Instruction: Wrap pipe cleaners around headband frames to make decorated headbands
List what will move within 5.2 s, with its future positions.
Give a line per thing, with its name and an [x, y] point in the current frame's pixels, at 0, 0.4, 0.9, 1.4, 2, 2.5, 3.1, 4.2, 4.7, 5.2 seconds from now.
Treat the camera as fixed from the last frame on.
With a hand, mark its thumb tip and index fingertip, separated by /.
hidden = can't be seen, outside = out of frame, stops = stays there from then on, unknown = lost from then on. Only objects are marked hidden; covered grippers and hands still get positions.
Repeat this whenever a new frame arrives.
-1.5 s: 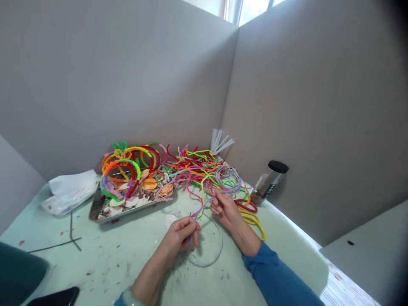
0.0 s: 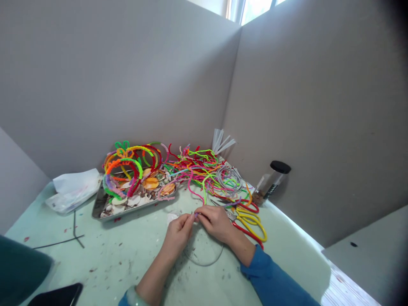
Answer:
purple pipe cleaner: [222, 206] [219, 199] [208, 221] [190, 254] [183, 206] [188, 205] [186, 207] [186, 208] stops
white headband frame: [211, 263] [210, 264] [204, 265] [121, 264] [176, 269] [195, 278] [194, 274] stops
left hand: [195, 215]/[197, 225] [187, 220]/[185, 224] [179, 216]/[180, 218] [170, 207]/[169, 210] [182, 212]/[181, 214] [186, 215]/[186, 220] [185, 211]/[186, 207] [186, 212]/[186, 204] [186, 211]/[186, 206] [185, 214]/[189, 208]
right hand: [200, 215]/[193, 215] [207, 202]/[206, 207] [207, 202]/[208, 207] [195, 271]/[205, 278] [190, 209]/[190, 214] [192, 210]/[189, 210] [191, 212]/[188, 215] [191, 210]/[188, 215] [191, 210]/[186, 214] [191, 210]/[189, 217]

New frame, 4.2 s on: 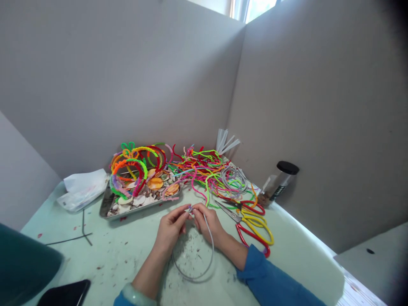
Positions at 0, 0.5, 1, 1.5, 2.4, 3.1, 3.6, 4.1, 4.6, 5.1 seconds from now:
white headband frame: [196, 278] [196, 276] [197, 276] [198, 277] [200, 278] [201, 276] [201, 275] [199, 278] [197, 274] [196, 268]

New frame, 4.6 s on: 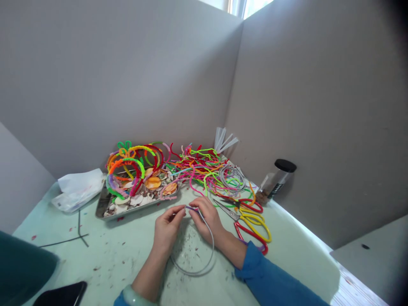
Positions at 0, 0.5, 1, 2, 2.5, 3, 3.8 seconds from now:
purple pipe cleaner: [193, 208] [190, 206] [241, 223] [243, 210] [246, 229] [246, 230] [238, 255]

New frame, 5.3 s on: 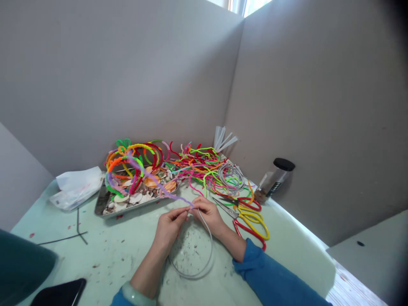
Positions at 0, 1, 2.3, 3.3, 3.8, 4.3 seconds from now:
purple pipe cleaner: [155, 181] [150, 206] [148, 225] [149, 226] [148, 225] [151, 213]

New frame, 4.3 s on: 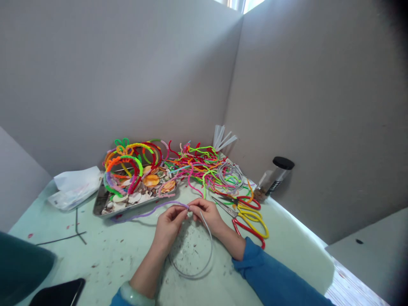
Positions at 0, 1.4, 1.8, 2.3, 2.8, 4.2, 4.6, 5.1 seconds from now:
purple pipe cleaner: [150, 212] [151, 213] [146, 218] [147, 214] [149, 206] [148, 205] [149, 207] [144, 225]
white headband frame: [193, 276] [193, 281] [192, 282] [191, 282] [191, 284] [190, 289] [192, 287] [194, 277]

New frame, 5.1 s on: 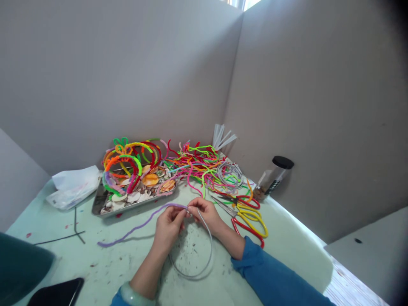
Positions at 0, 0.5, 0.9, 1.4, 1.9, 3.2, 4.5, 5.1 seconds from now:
purple pipe cleaner: [143, 224] [143, 227] [142, 229] [142, 233] [144, 232] [146, 231] [145, 228] [146, 226]

